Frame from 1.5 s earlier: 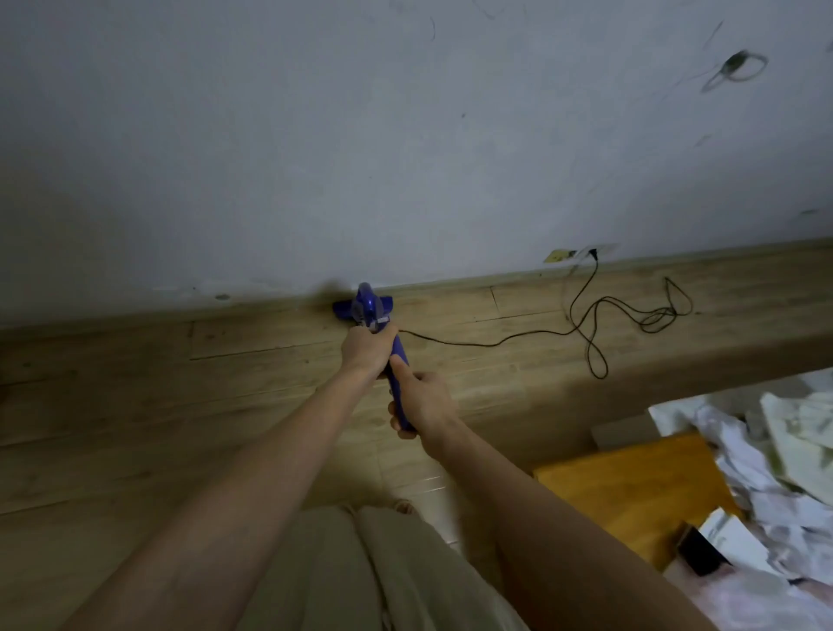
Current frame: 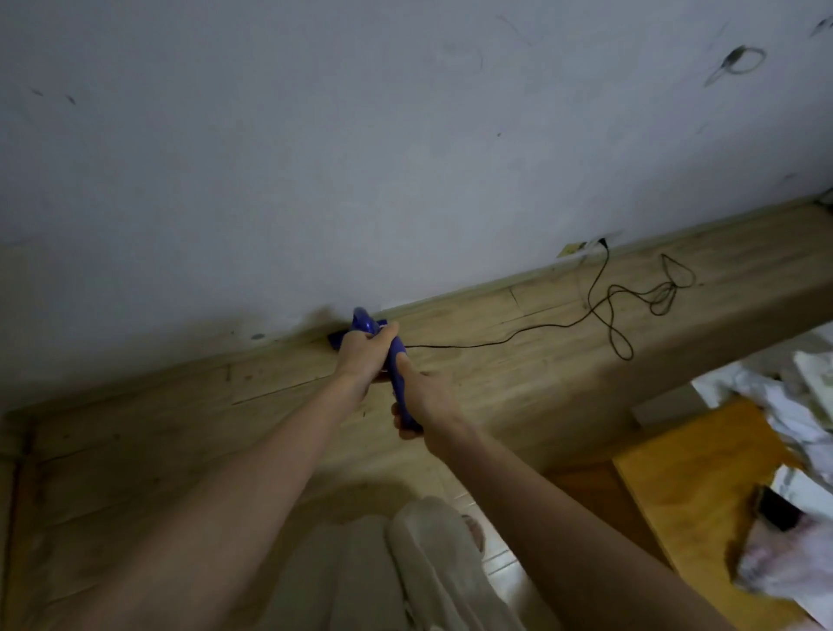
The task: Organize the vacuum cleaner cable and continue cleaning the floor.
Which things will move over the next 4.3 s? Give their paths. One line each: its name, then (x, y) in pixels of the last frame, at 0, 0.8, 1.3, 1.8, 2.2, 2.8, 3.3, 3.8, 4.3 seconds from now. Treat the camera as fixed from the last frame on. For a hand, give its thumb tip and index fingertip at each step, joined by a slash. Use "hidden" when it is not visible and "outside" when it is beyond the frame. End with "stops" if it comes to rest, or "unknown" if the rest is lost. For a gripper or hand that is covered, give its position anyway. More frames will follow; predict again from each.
blue corded stick vacuum cleaner: (388, 338) (345, 417) (314, 385) (290, 384) (300, 404) (316, 428) (306, 412) (280, 411) (211, 521)
left hand: (397, 324)/(396, 346) (349, 400)/(355, 422) (323, 367)/(323, 384) (321, 374)/(323, 389) (325, 397)/(330, 413) (333, 415)/(336, 427) (325, 403)/(328, 419) (302, 400)/(304, 414) (229, 501)/(242, 519)
right hand: (403, 351)/(391, 387) (356, 446)/(346, 482) (319, 403)/(313, 440) (315, 414)/(316, 445) (324, 440)/(317, 474) (335, 460)/(329, 495) (320, 451)/(311, 488) (295, 443)/(292, 483) (216, 572)/(208, 623)

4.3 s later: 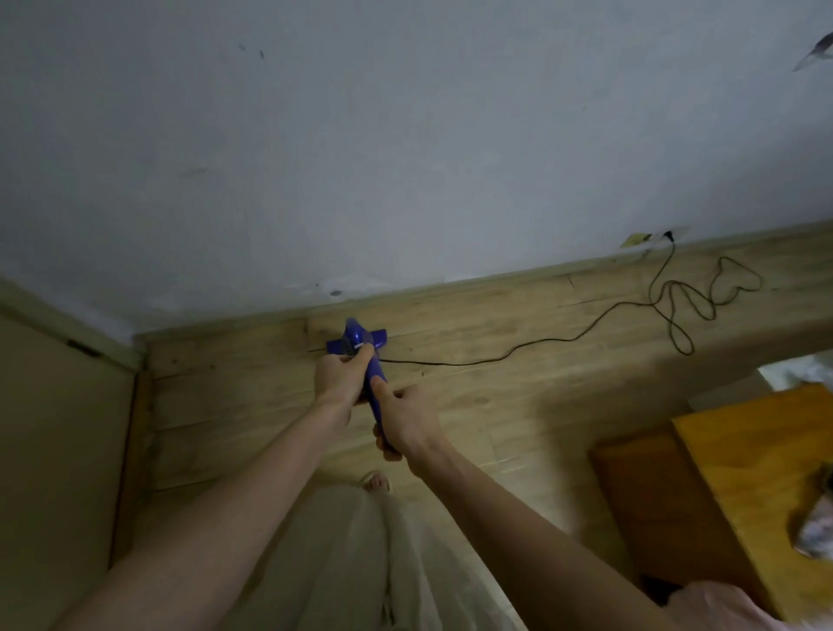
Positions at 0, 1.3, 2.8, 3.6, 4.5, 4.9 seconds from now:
blue corded stick vacuum cleaner: (366, 350) (264, 302) (268, 312) (322, 301) (426, 282) (440, 276)
left hand: (371, 347)/(377, 365) (286, 300)/(292, 318) (290, 310)/(295, 329) (349, 304)/(351, 319) (442, 285)/(441, 303) (448, 278)/(442, 294)
right hand: (378, 374)/(370, 409) (268, 320)/(259, 352) (270, 335)/(266, 369) (336, 320)/(326, 350) (450, 302)/(439, 330) (458, 290)/(450, 319)

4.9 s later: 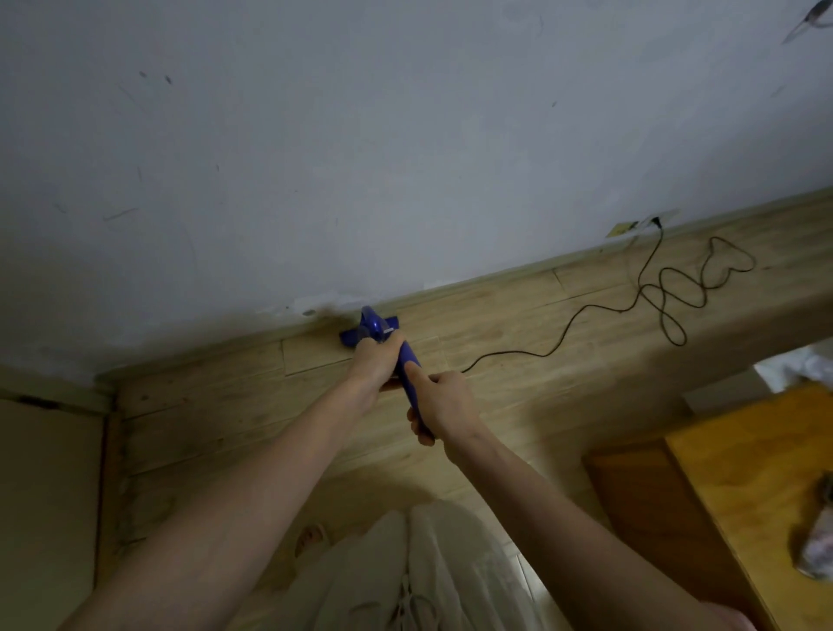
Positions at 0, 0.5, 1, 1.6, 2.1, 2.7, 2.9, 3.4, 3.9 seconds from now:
blue corded stick vacuum cleaner: (392, 337) (392, 343) (397, 365) (387, 368) (319, 366) (128, 419) (125, 418) (97, 448) (107, 440)
left hand: (403, 333)/(401, 349) (408, 341)/(409, 357) (416, 359)/(418, 379) (393, 363)/(400, 380) (329, 352)/(333, 370) (168, 407)/(178, 420) (167, 408)/(173, 417) (134, 444)/(139, 463) (145, 429)/(157, 452)
right hand: (409, 362)/(402, 397) (413, 374)/(407, 409) (424, 397)/(417, 432) (400, 403)/(398, 439) (329, 394)/(331, 427) (119, 462)/(117, 496) (121, 464)/(121, 492) (95, 506)/(84, 536) (108, 493)/(102, 523)

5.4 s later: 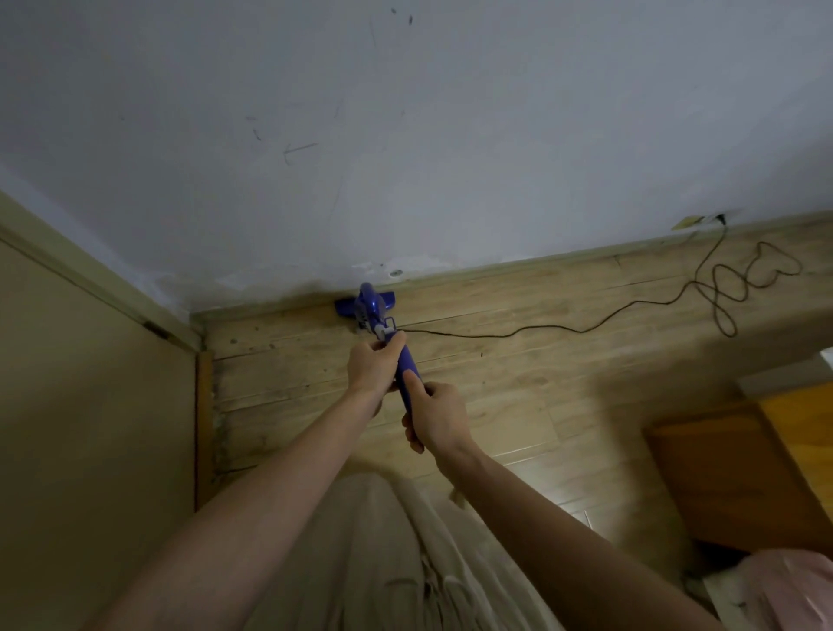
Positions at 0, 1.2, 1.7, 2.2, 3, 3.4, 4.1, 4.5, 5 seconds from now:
blue corded stick vacuum cleaner: (385, 333) (446, 362) (410, 331) (344, 361) (264, 354) (256, 363) (255, 377) (259, 358) (250, 376)
left hand: (405, 332)/(402, 344) (449, 355)/(451, 373) (417, 326)/(417, 344) (347, 350)/(351, 366) (273, 350)/(281, 370) (270, 349)/(278, 367) (267, 359)/(270, 375) (273, 346)/(283, 369) (258, 363)/(267, 383)
right hand: (409, 368)/(397, 396) (467, 396)/(452, 426) (426, 363)/(413, 394) (356, 386)/(346, 419) (250, 397)/(242, 425) (248, 392)/(235, 422) (246, 398)/(233, 430) (255, 391)/(248, 418) (245, 403)/(232, 430)

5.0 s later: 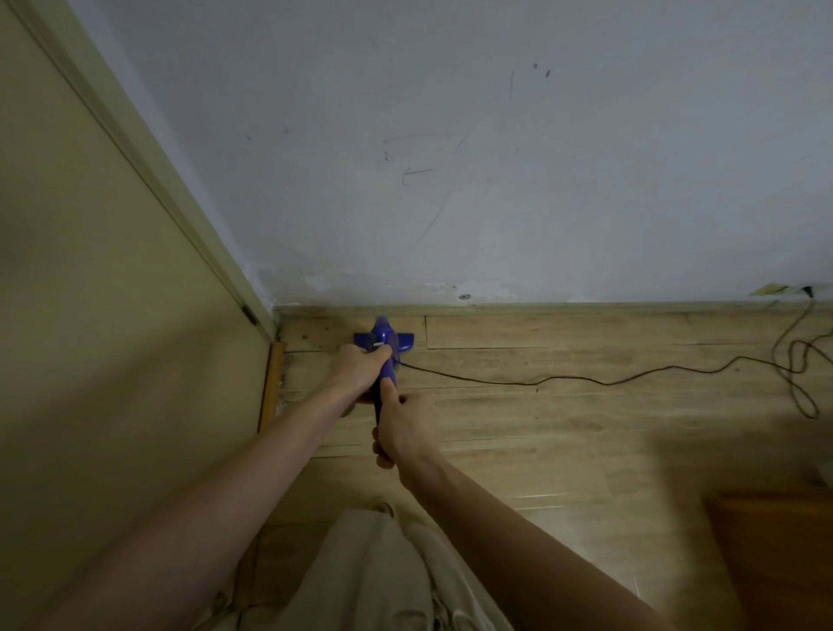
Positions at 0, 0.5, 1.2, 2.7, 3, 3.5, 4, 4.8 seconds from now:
blue corded stick vacuum cleaner: (387, 358) (413, 336) (391, 375) (229, 313) (229, 305) (232, 325) (234, 324) (168, 318)
left hand: (390, 348)/(390, 368) (422, 330)/(424, 348) (390, 355)/(385, 372) (239, 304)/(242, 330) (240, 293)/(244, 318) (243, 312)/(246, 333) (245, 315)/(250, 339) (174, 304)/(175, 325)
right hand: (390, 378)/(372, 401) (424, 361)/(411, 386) (409, 383)/(409, 412) (206, 331)/(188, 356) (209, 320)/(198, 346) (217, 332)/(208, 357) (220, 345)/(210, 371) (140, 329)/(118, 351)

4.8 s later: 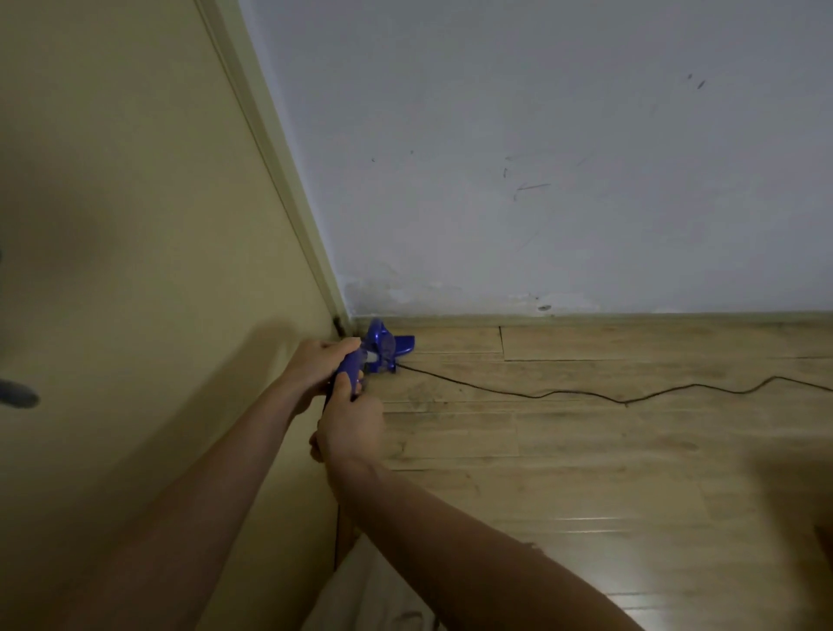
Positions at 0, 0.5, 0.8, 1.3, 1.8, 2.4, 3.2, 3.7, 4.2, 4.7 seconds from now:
blue corded stick vacuum cleaner: (362, 356) (377, 364) (366, 356) (373, 349) (381, 333) (423, 334) (621, 476) (658, 475) (644, 415) (642, 380)
left hand: (360, 341)/(360, 361) (376, 352)/(378, 376) (362, 341)/(366, 360) (372, 333)/(376, 353) (381, 319)/(383, 341) (414, 322)/(419, 346) (588, 464)/(610, 477) (630, 462)/(639, 463) (620, 408)/(607, 414) (613, 373)/(603, 378)
right hand: (348, 371)/(328, 393) (361, 387)/(342, 407) (341, 376)/(322, 396) (353, 370)/(336, 387) (369, 353)/(352, 369) (422, 354)/(413, 377) (667, 492)/(701, 517) (713, 473)/(733, 483) (689, 402)/(715, 408) (698, 358)/(714, 374)

